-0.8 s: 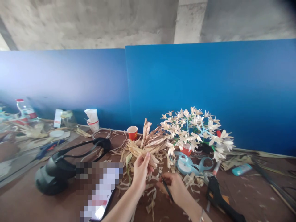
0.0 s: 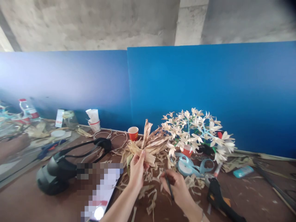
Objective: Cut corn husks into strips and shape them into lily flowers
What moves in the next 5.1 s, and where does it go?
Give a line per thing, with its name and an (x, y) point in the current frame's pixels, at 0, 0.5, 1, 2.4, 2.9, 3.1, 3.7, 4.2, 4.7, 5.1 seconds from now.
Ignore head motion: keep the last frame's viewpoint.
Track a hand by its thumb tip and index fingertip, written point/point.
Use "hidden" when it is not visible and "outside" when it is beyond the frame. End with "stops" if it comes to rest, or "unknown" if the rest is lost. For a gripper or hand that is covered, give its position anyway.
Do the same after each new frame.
black-handled scissors: (169, 185) (171, 177) (170, 177) (180, 192) (181, 193) (181, 194) (169, 187) (164, 179) stops
long pale corn husk: (141, 154) (147, 157) (146, 157) (147, 158) (148, 157) (148, 157) (142, 153) stops
left hand: (146, 151)/(145, 157) (162, 164)/(161, 170) (161, 165)/(161, 170) (162, 170)/(160, 176) (163, 170)/(161, 177) (163, 168)/(161, 174) (154, 156)/(153, 161) (153, 154)/(153, 156) (155, 158)/(153, 158) (154, 159)/(153, 160)
right hand: (159, 178)/(162, 181) (162, 173)/(165, 177) (162, 174)/(164, 177) (178, 202)/(178, 204) (179, 203)/(180, 205) (180, 205)/(180, 204) (162, 193)/(164, 193) (157, 183)/(159, 185) stops

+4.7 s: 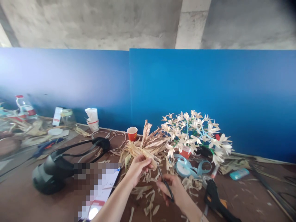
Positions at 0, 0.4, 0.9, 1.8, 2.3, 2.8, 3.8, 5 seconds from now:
black-handled scissors: (163, 181) (163, 181) (163, 181) (163, 181) (165, 182) (164, 182) (166, 189) (166, 191)
left hand: (153, 159)/(152, 159) (153, 160)/(151, 160) (152, 157)/(152, 159) (153, 157)/(153, 160) (153, 157)/(152, 160) (153, 157)/(152, 161) (152, 161)/(151, 167) (151, 159)/(149, 164)
right hand: (155, 182)/(158, 187) (155, 181)/(159, 185) (155, 183)/(158, 185) (155, 182)/(159, 186) (156, 183)/(160, 189) (157, 184)/(161, 191) (161, 193)/(163, 197) (161, 196)/(162, 198)

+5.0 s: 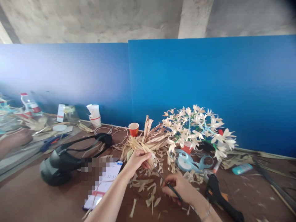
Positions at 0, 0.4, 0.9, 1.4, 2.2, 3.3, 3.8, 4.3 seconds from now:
black-handled scissors: (167, 184) (168, 185) (170, 187) (170, 185) (170, 184) (169, 183) (168, 184) (171, 178)
right hand: (163, 189)/(163, 190) (163, 188)/(164, 192) (163, 189)/(164, 192) (163, 187)/(162, 190) (162, 184)/(163, 187) (160, 181)/(162, 185) (158, 182)/(162, 185) (165, 184)/(166, 186)

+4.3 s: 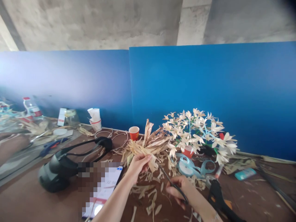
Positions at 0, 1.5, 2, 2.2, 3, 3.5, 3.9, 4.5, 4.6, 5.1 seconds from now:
black-handled scissors: (172, 184) (174, 189) (175, 190) (180, 191) (166, 182) (154, 172) (156, 171) (160, 177) stops
long pale corn husk: (143, 153) (146, 156) (146, 156) (143, 152) (142, 153) (138, 149) (139, 148) (138, 151) stops
left hand: (152, 156)/(150, 162) (160, 167)/(159, 172) (159, 172)/(160, 168) (155, 160)/(154, 162) (147, 158)/(149, 150) (143, 155)/(144, 149) (150, 160)/(152, 158) (158, 170)/(162, 169) (161, 172)/(165, 173) (167, 179)/(170, 181)
right hand: (166, 190)/(167, 193) (170, 198)/(171, 200) (169, 196)/(169, 196) (170, 196)/(171, 191) (162, 177)/(170, 180) (157, 174)/(158, 170) (159, 173)/(160, 168) (174, 190)/(172, 192) (174, 190)/(172, 192) (175, 183)/(173, 183)

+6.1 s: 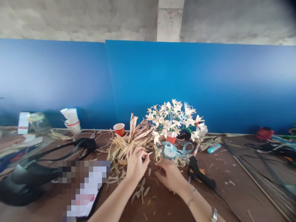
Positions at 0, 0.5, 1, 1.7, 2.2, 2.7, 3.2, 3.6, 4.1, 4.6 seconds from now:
small corn husk petal: (157, 164) (158, 169) (158, 174) stops
left hand: (146, 155)/(148, 158) (152, 162)/(153, 165) (149, 166)/(154, 167) (151, 167)/(153, 169) (154, 166)/(157, 165) (155, 164)/(155, 168) (152, 161)/(154, 165) (156, 163)/(156, 167) (151, 160)/(151, 164) (146, 154)/(145, 158)
right hand: (159, 172)/(156, 166) (180, 172)/(176, 172) (177, 161)/(173, 161) (163, 166)/(157, 160) (162, 165)/(160, 167) (161, 164)/(160, 167) (165, 161)/(163, 163) (161, 162)/(160, 165) (164, 162)/(162, 166) (162, 168)/(162, 173)

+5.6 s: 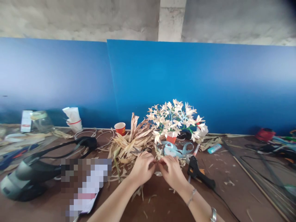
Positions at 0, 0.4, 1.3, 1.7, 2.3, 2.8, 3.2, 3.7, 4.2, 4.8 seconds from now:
small corn husk petal: (157, 160) (157, 160) (158, 159) (159, 160) (157, 171) (158, 171) (158, 171) (158, 171) (158, 171) hidden
left hand: (155, 164)/(156, 167) (155, 164)/(155, 168) (156, 163)/(157, 163) (157, 163)/(156, 167) (147, 162)/(148, 165) (143, 177)/(145, 179) (145, 169)/(146, 171) (150, 167)/(152, 168) (156, 163)/(158, 159) (156, 164)/(159, 166)
right hand: (162, 164)/(161, 166) (162, 163)/(161, 167) (162, 161)/(161, 164) (162, 162)/(162, 166) (162, 168)/(160, 172) (164, 163)/(161, 165) (164, 163)/(160, 165) (160, 167)/(157, 168) (161, 166)/(158, 168) (162, 166)/(161, 169)

